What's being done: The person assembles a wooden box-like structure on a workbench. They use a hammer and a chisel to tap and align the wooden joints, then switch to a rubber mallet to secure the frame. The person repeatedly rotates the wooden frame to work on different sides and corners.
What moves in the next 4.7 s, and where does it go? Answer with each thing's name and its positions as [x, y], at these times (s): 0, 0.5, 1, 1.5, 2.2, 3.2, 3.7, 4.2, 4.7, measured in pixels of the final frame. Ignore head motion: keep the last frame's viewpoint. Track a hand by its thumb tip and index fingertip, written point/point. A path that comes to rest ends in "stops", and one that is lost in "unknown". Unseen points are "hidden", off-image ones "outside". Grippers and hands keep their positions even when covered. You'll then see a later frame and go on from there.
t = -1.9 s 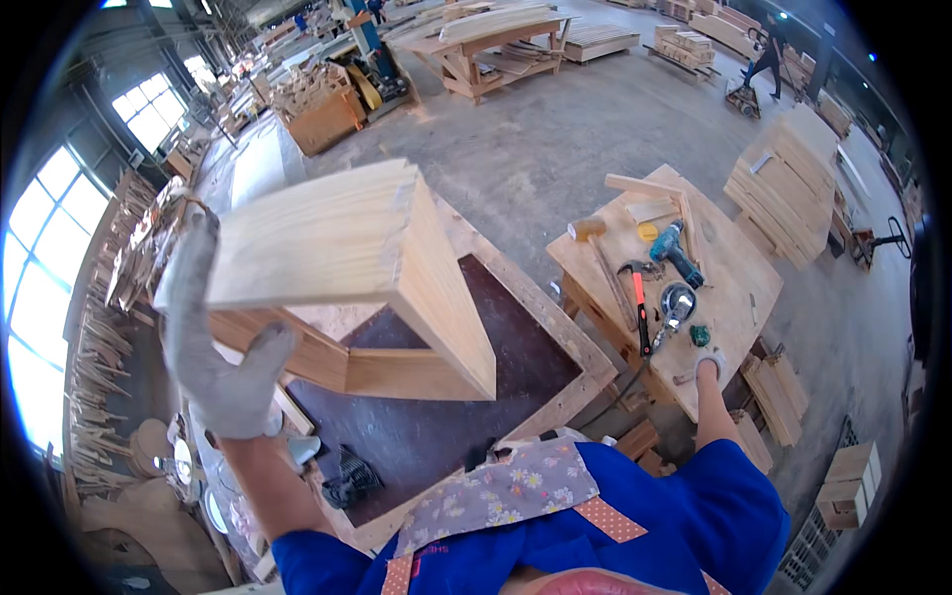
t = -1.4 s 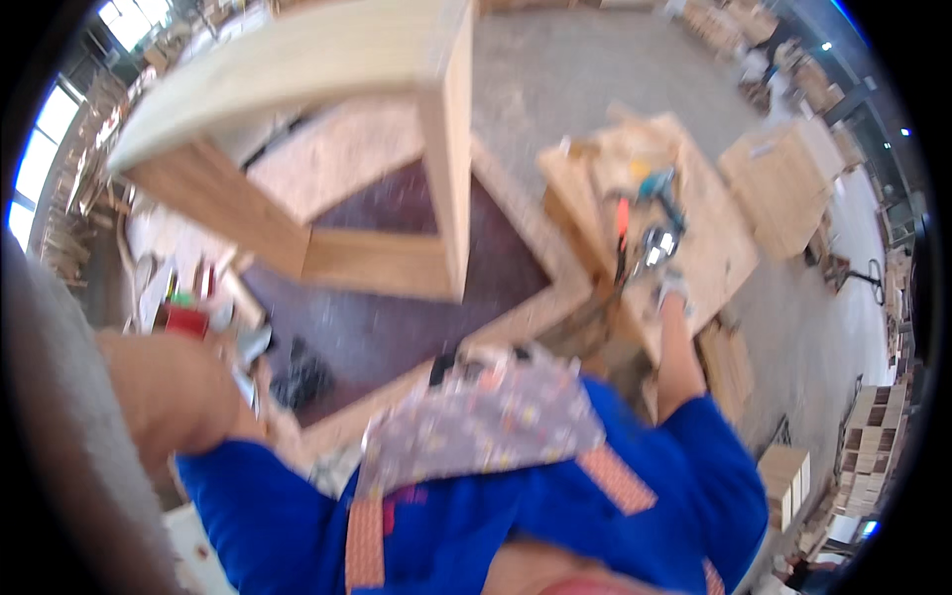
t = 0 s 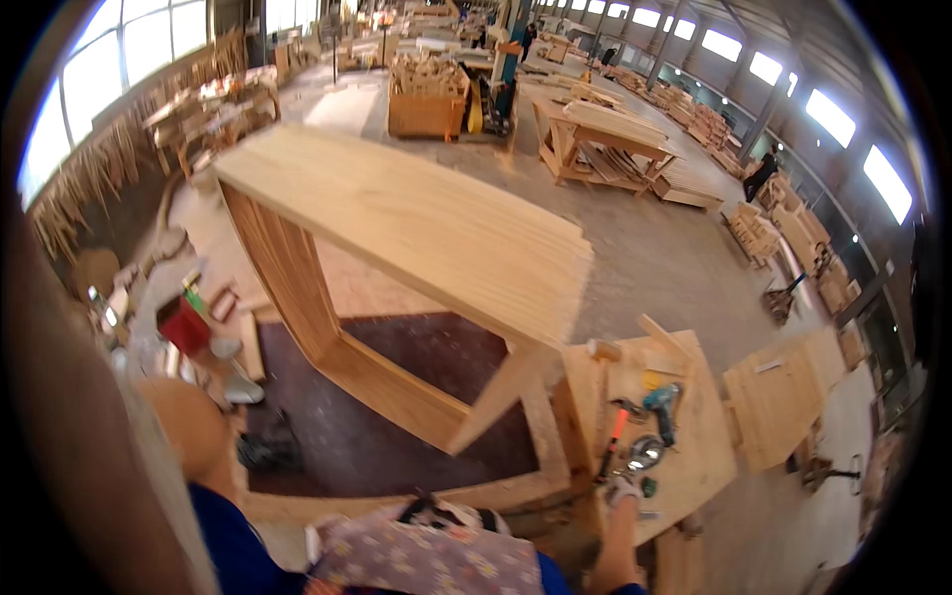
wooden box frame: [402, 290] [408, 270] [402, 267] [386, 278] [393, 296] [399, 325] [396, 296] [393, 276] [357, 280]
left hand: [488, 444]/[531, 364] [526, 368]/[565, 320] [520, 362]/[549, 327] [390, 227]/[458, 187] [486, 260]/[506, 215] [482, 350]/[519, 294] [474, 298]/[521, 246] [473, 275]/[532, 234] [507, 422]/[516, 396]
right hand: [623, 492]/[628, 488] [609, 490]/[614, 486] [600, 495]/[604, 490] [617, 502]/[625, 504] [624, 399]/[635, 389] [613, 421]/[632, 334] [611, 383]/[625, 344] [585, 452]/[600, 451] [593, 437]/[602, 429]

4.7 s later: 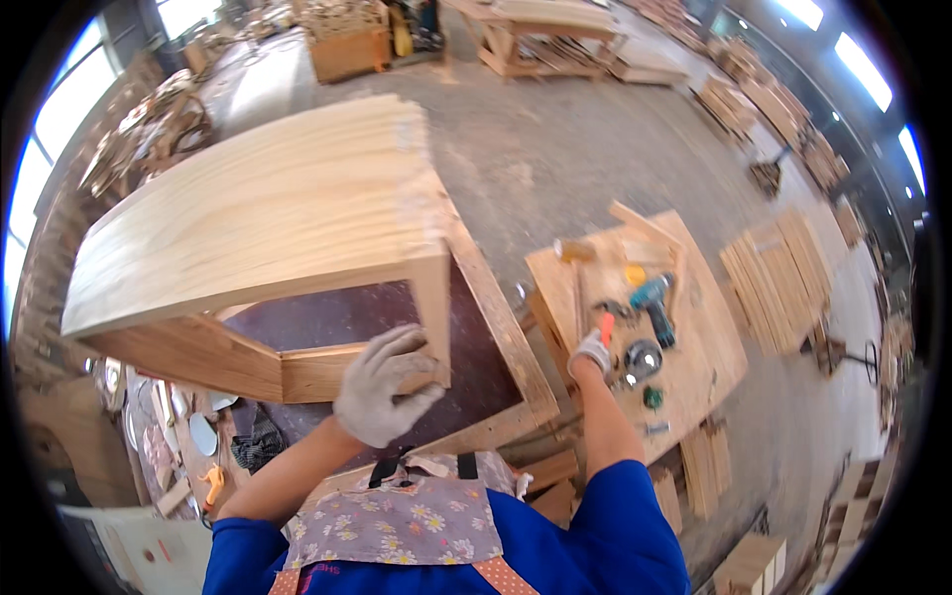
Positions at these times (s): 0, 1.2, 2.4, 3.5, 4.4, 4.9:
wooden box frame: [275, 260] [312, 253] [180, 310] [196, 293] [186, 300] [167, 310]
yellow rubber mallet with wooden handle: [577, 286] [468, 460] [717, 352] [750, 262] [698, 187] [648, 233]
left hand: [435, 390]/[431, 361] [481, 365]/[453, 302] [301, 321]/[258, 217] [282, 288]/[278, 202] [291, 282]/[279, 206] [347, 397]/[295, 130]
right hand: [584, 350]/[593, 338] [460, 508]/[463, 494] [671, 560]/[659, 495] [732, 500]/[721, 430] [770, 375]/[716, 340] [672, 287]/[643, 308]

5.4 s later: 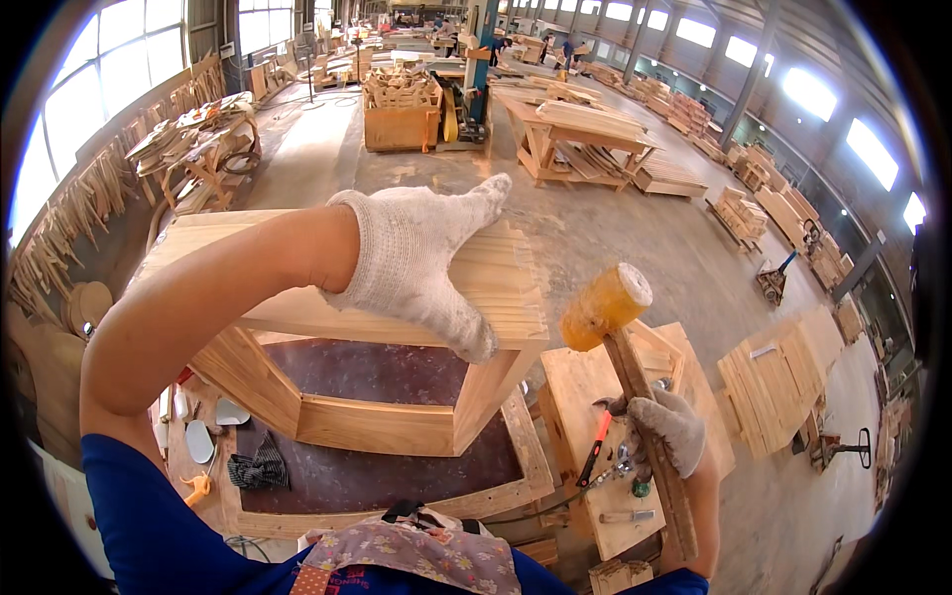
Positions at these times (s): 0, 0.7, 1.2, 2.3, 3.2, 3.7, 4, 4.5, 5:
yellow rubber mallet with wooden handle: [631, 372] [619, 378] [619, 367] [628, 331] [676, 205] [637, 261] [642, 268] [633, 299] [609, 404]
left hand: [466, 347]/[473, 204] [479, 339]/[524, 201] [481, 339]/[509, 189] [443, 336]/[491, 219] [374, 309]/[415, 225] [374, 309]/[412, 228] [374, 304]/[411, 226] [369, 305]/[406, 226] [391, 321]/[403, 222]
right hand: [637, 398]/[622, 410] [624, 401]/[606, 411] [627, 399]/[609, 406] [642, 374]/[620, 380] [669, 274]/[663, 305] [653, 289]/[657, 327] [670, 312]/[665, 341] [677, 351]/[672, 366] [592, 399]/[594, 404]

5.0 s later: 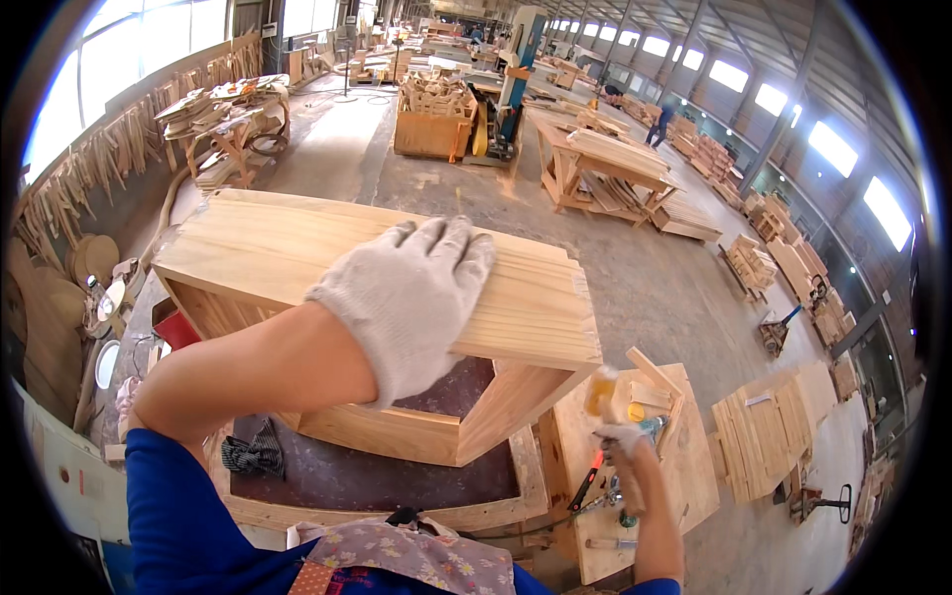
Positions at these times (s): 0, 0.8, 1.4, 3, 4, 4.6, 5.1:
wooden box frame: [379, 320] [371, 322] [370, 324] [395, 307] [412, 340] [428, 375] [363, 362]
yellow rubber mallet with wooden handle: [614, 434] [586, 427] [588, 441] stops
left hand: [445, 331]/[473, 237] [417, 347]/[442, 246] [125, 315]/[115, 248] [227, 185]/[271, 200] [199, 241]/[219, 239] [179, 266]/[198, 264] [199, 250]/[219, 248]
right hand: [598, 427]/[598, 433] [583, 451]/[586, 449] [541, 445]/[561, 433] [565, 216]/[539, 223] [638, 312]/[591, 282] [647, 304]/[600, 300] [652, 307]/[627, 302]

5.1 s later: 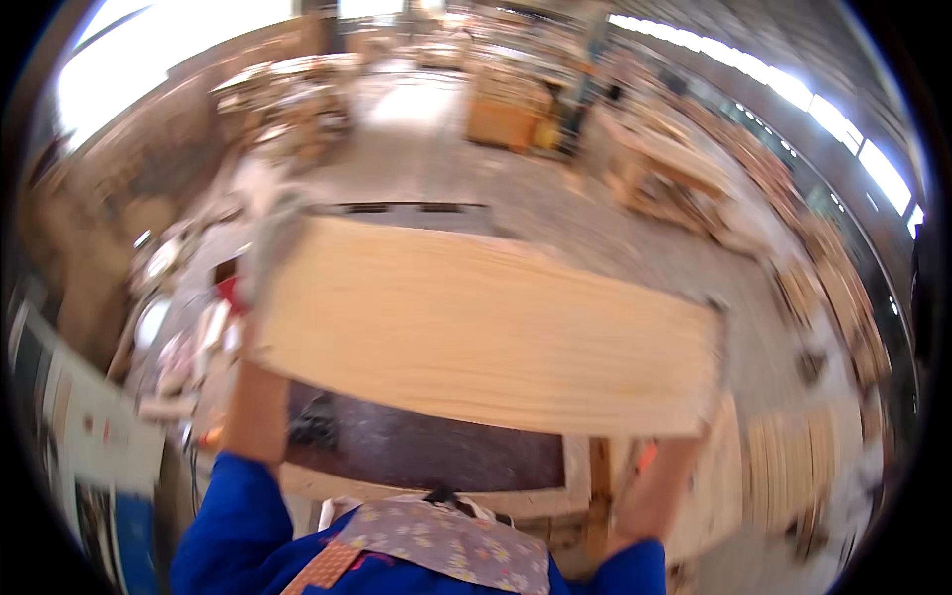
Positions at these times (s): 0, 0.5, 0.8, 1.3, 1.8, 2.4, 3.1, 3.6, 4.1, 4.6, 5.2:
wooden box frame: [483, 330] [417, 331] [470, 295] [529, 288] [533, 299] [597, 297] [674, 293] [648, 279] [612, 277] [548, 279] [570, 286]
yellow rubber mallet with wooden handle: [638, 438] [638, 438] [638, 438] [638, 438] [638, 438] [638, 438] [638, 438] [645, 430] [607, 406] [592, 434] [594, 441]
left hand: [281, 211]/[302, 210] [281, 201]/[299, 198] [243, 180]/[257, 172] [445, 195]/[490, 211] [500, 193]/[508, 196] [550, 370]/[585, 325] [557, 378]/[579, 344] [540, 380]/[567, 347] [522, 380]/[545, 345] [454, 283]/[456, 211] [481, 282]/[494, 219]
right hand: [726, 306]/[704, 299] [734, 308]/[716, 297] [715, 286]/[695, 272] [676, 274]/[647, 260] [626, 324]/[578, 295] [605, 352]/[573, 330] [619, 478]/[633, 475] [629, 474]/[638, 470] [583, 463]/[577, 462] [581, 504]/[587, 506] [586, 512]/[583, 504]

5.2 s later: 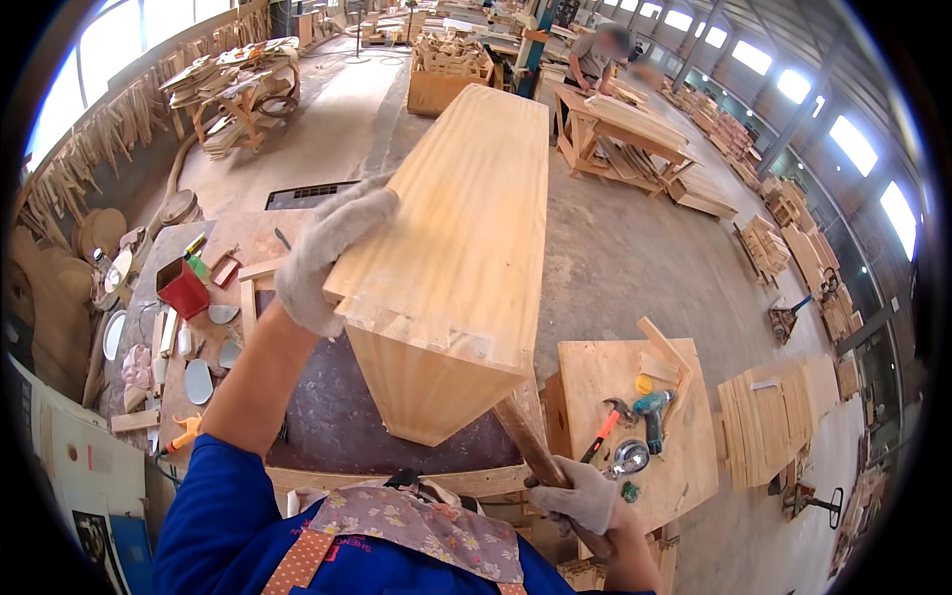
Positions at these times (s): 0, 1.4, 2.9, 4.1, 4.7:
wooden box frame: [446, 268] [384, 226] [398, 236] [327, 242] [321, 245]
yellow rubber mallet with wooden handle: [521, 431] [346, 345] [428, 418] [449, 246] [434, 226]
left hand: [382, 264]/[393, 195] [267, 245]/[314, 263] [282, 259]/[329, 282] [264, 192]/[298, 160] [261, 190]/[295, 161]
right hand: [536, 496]/[535, 487] [462, 434]/[471, 417] [475, 461]/[484, 450] [582, 401]/[611, 376] [555, 376]/[597, 362]

